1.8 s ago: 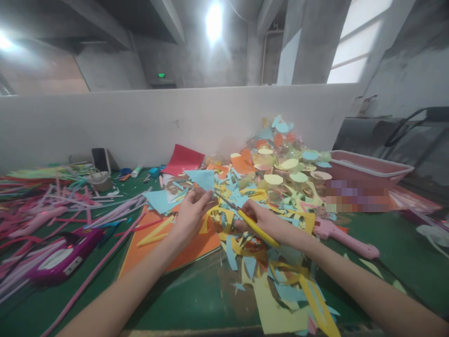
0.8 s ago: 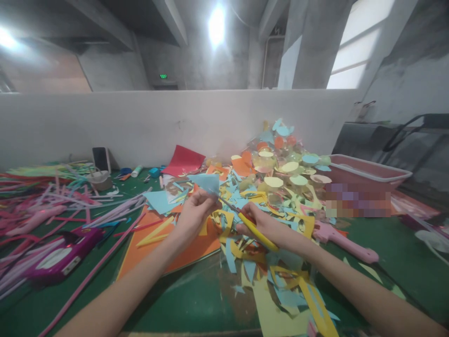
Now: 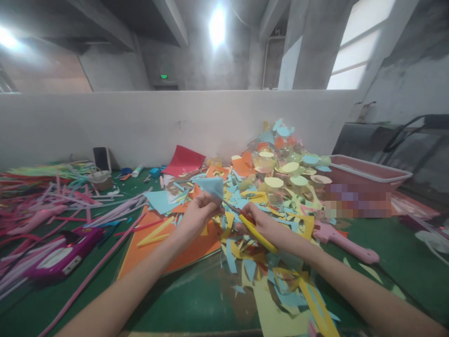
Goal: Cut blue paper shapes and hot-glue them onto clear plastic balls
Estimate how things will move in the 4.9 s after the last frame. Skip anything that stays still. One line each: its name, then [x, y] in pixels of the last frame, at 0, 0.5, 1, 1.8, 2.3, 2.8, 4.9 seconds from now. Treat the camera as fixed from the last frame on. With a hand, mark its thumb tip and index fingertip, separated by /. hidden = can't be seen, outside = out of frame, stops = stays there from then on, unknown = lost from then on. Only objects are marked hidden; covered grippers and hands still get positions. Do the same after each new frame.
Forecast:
light blue paper piece: [211, 186] [216, 190] [215, 189] [225, 198] [224, 196] [225, 195] [234, 204]
scissors with yellow and red handles: [246, 223] [248, 224] [247, 223] [249, 222] [250, 222] [249, 222] [257, 212]
left hand: [222, 201]/[217, 201] [222, 200]/[217, 206] [223, 201]/[219, 207] [231, 210]/[226, 214] [230, 209]/[225, 213] [222, 199]/[218, 212] [238, 211]/[236, 198]
right hand: [235, 228]/[247, 221] [235, 231]/[246, 221] [235, 228]/[247, 222] [234, 229]/[246, 222] [234, 227]/[248, 223] [235, 228]/[248, 223] [254, 211]/[257, 201]

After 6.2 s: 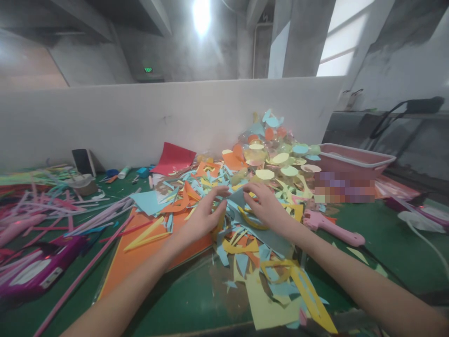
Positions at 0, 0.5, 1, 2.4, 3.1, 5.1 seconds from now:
left hand: [228, 202]/[230, 192] [241, 219]/[237, 204] [238, 217]/[237, 194] [223, 191]/[224, 191] [227, 195]/[228, 195] unknown
right hand: [244, 194]/[238, 195] [237, 203]/[231, 204] [238, 204]/[231, 204] [240, 193]/[237, 193] [238, 197]/[235, 193] [360, 130]/[347, 136]

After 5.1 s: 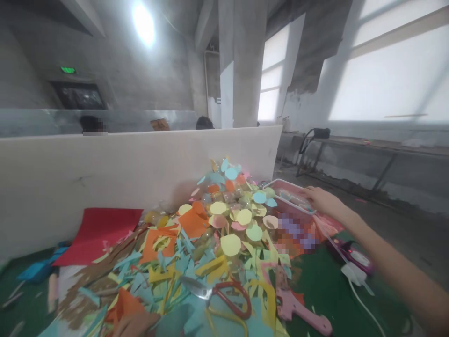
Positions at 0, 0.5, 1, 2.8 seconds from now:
clear plastic ball with blue strip: hidden [301, 201] [308, 209] outside
right hand: [307, 194]/[298, 196] [304, 202]/[304, 204] [310, 216]/[313, 220] [303, 315]/[299, 294]

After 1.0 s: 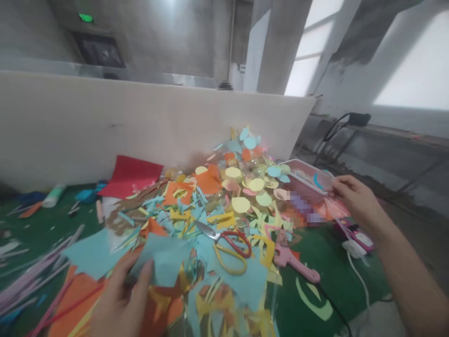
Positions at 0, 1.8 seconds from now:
light blue paper piece: [165, 258] [177, 282]
clear plastic ball with blue strip: [323, 182] [215, 281]
left hand: [153, 267]/[145, 261] [216, 286]/[210, 272]
right hand: [325, 187]/[326, 193] [293, 264]/[293, 251]

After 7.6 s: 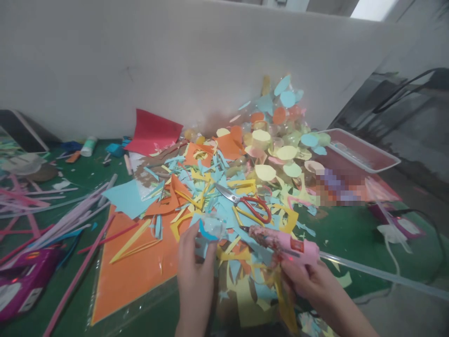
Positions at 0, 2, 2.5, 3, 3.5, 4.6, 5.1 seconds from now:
light blue paper piece: [202, 229] [202, 229] [202, 229] [198, 242] [189, 232] [182, 246] [184, 248]
clear plastic ball with blue strip: [211, 229] [176, 235] [174, 235] [174, 238] [195, 240] [189, 261] [188, 262]
pink hot glue gun: [289, 247] hidden [306, 232] stops
left hand: [213, 238]/[204, 226] [181, 245]/[170, 237] [176, 245]/[166, 239] [175, 252]/[166, 241] [191, 252]/[185, 237] [192, 260]/[187, 247] [195, 260]/[191, 249]

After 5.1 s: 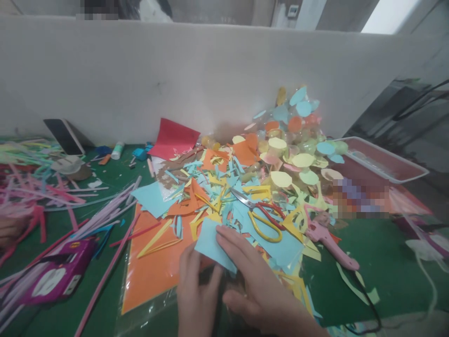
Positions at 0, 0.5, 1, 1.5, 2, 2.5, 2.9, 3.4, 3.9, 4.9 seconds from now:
light blue paper piece: [214, 243] [220, 244] [226, 243] [232, 242] [237, 243] [237, 243] [237, 242] [239, 243] [232, 242] [231, 242]
clear plastic ball with blue strip: [210, 260] [216, 259] [223, 255] [227, 251] [231, 252] [231, 252] [231, 251] [232, 251] [227, 251] [226, 249]
left hand: [217, 258]/[212, 248] [221, 261]/[214, 246] [228, 261]/[216, 245] [230, 261]/[218, 242] [234, 261]/[220, 242] [234, 260]/[223, 241] [235, 260]/[222, 241] [235, 260]/[224, 242] [231, 259]/[220, 241] [231, 258]/[220, 239]
right hand: [219, 303]/[216, 238] [223, 298]/[219, 237] [223, 312]/[223, 236] [234, 291]/[227, 232] [240, 264]/[236, 227] [239, 261]/[228, 230] [239, 259]/[228, 229] [241, 263]/[229, 230] [270, 236]/[252, 221] unknown

